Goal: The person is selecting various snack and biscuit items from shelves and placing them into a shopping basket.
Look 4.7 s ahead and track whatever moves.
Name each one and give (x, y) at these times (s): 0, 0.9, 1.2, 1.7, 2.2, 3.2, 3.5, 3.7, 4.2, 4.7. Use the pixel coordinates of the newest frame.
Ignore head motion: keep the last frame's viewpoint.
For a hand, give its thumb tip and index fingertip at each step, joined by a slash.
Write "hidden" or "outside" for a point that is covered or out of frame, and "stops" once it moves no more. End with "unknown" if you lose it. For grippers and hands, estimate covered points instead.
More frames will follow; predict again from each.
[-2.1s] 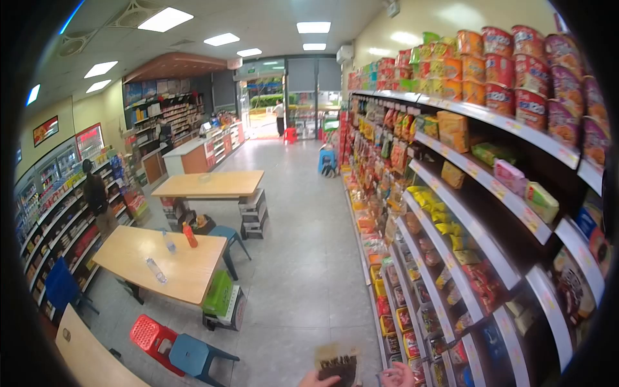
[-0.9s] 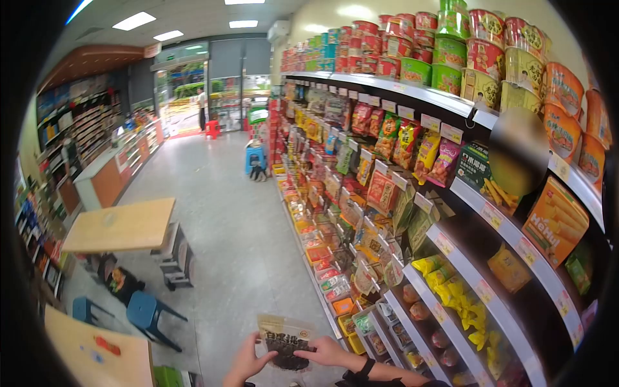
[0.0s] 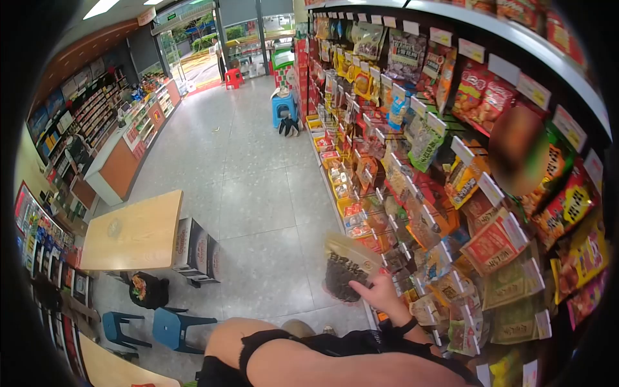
bag of dark seeds: (349, 270) (398, 166) (423, 153) (431, 134) (434, 126) (446, 128) (452, 133) (452, 133) (452, 133) hidden
right hand: (357, 283)/(369, 287) (393, 168)/(395, 174) (423, 157)/(422, 161) (442, 128)/(452, 130) (450, 118)/(461, 121) (465, 119)/(469, 127) (454, 139)/(462, 148) (432, 188)/(438, 195) outside unknown

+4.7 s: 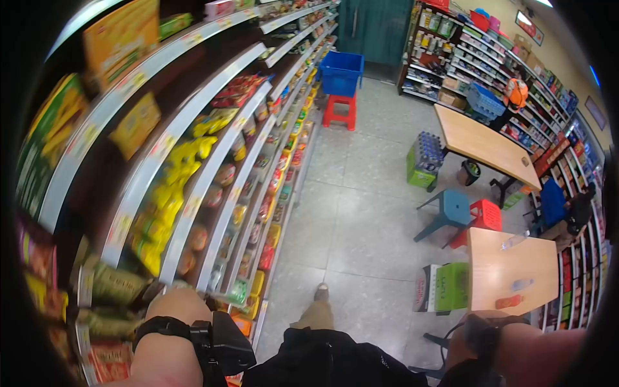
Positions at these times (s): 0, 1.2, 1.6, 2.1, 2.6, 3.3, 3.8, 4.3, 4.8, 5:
orange wafer pack: hidden hidden (334, 62) (334, 62) (334, 62) (343, 70) (351, 43) (378, 72) (389, 89) (378, 92)

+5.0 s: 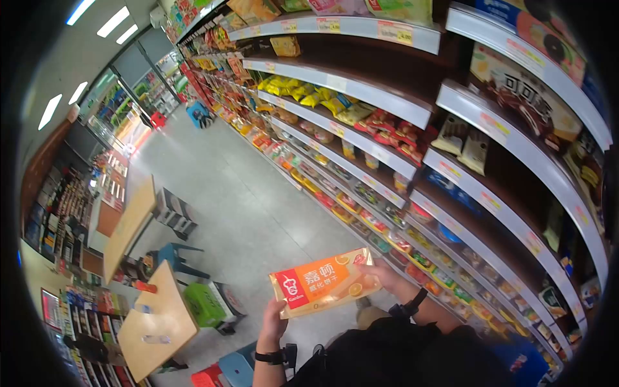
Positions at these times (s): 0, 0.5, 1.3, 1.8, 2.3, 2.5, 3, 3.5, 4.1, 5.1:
orange wafer pack: (325, 283) (277, 199) (352, 46) (393, 54) (403, 55) stops
left hand: (282, 301)/(291, 288) (255, 231)/(251, 221) (319, 49)/(320, 39) (358, 51)/(359, 40) (418, 251)/(431, 240) (464, 322)/(480, 311) (545, 340)/(555, 332) (559, 307)/(575, 291) (571, 313)/(581, 299) (556, 335)/(569, 325)
right hand: (358, 264)/(349, 264) (309, 188)/(309, 179) (378, 61)/(393, 55) (413, 126)/(414, 126) (433, 329)/(431, 333) (450, 363)/(449, 366) (491, 381)/(489, 384) (526, 371)/(525, 374) (517, 357)/(526, 357) (529, 375)/(535, 374)

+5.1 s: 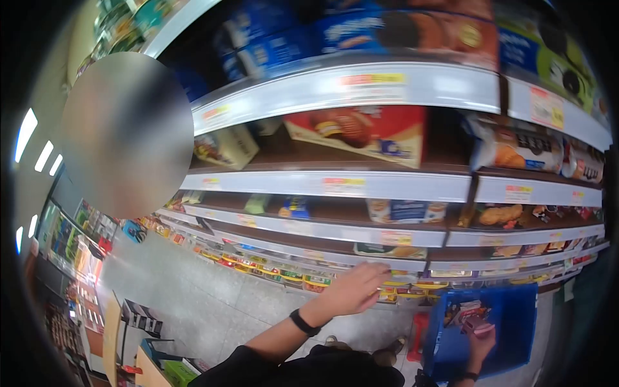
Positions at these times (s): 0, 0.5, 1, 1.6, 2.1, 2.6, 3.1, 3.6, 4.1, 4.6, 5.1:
pink snack packet: (476, 326) (309, 332) (244, 303) (206, 223) (210, 204) (213, 190) stops
pink snack packet: (481, 331) (323, 343) (258, 325) (238, 231) (238, 210) (241, 205) (233, 198) (225, 193) (231, 193) stops
left hand: (375, 292)/(389, 272) (287, 341)/(311, 316) (230, 333)/(251, 312) (194, 243)/(206, 239) (205, 196)/(210, 197) (183, 200)/(184, 191) (197, 195)/(198, 185) (197, 201)/(199, 186) (221, 203)/(217, 185) (279, 247)/(282, 242) (421, 239)/(435, 216)
right hand: (472, 329)/(484, 323) (308, 349)/(320, 332) (261, 294)/(263, 291) (214, 233)/(223, 219) (218, 201)/(225, 193) (221, 190)/(225, 187) (208, 188)/(216, 182) (205, 193)/(212, 179) (270, 303)/(279, 296) (330, 346)/(341, 342) (427, 336)/(436, 333)

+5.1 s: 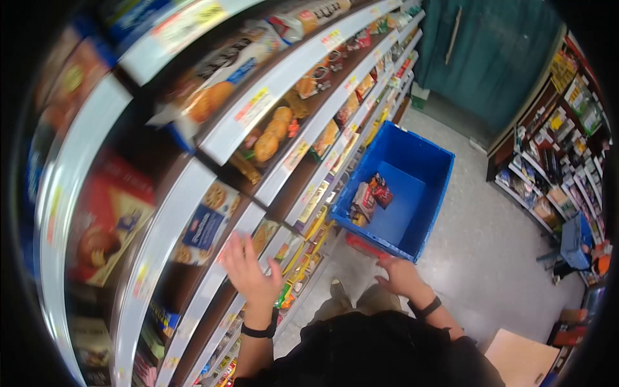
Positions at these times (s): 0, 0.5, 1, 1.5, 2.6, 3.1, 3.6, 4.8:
brown chocolate wafer pack: (363, 200) (363, 200) (367, 207) (394, 206) outside outside outside hidden
left hand: (265, 259)/(246, 235) (254, 251)/(234, 232) (273, 274)/(242, 251) (293, 304)/(266, 284) outside unknown
right hand: (379, 276)/(380, 264) (379, 211)/(372, 201) (378, 212)/(374, 209) (404, 209)/(410, 199) outside outside unknown

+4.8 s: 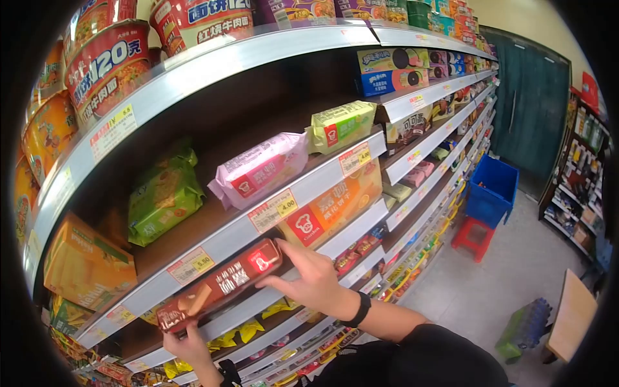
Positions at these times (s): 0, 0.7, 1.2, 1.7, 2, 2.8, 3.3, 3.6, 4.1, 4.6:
brown chocolate wafer pack: (221, 285) (243, 277) stops
small blue snack pack: hidden hidden hidden hidden hidden hidden (499, 189) (492, 208) (490, 219) (503, 182)
left hand: (190, 321)/(179, 316) (192, 310)/(173, 304) (392, 307)/(394, 300) (511, 202)/(511, 193) (478, 155)/(474, 145) (410, 163)/(399, 166) (472, 136)/(471, 121) (476, 137)/(473, 121) (483, 140)/(477, 120) (490, 142)/(483, 126)
right hand: (263, 282)/(281, 241) (330, 275)/(334, 275) (463, 316)/(463, 304) (518, 262)/(517, 255) (521, 225)/(520, 218) (496, 176)/(494, 175) (494, 185)/(493, 186) (491, 207)/(491, 209) (492, 218)/(490, 220) (502, 184)/(501, 185)

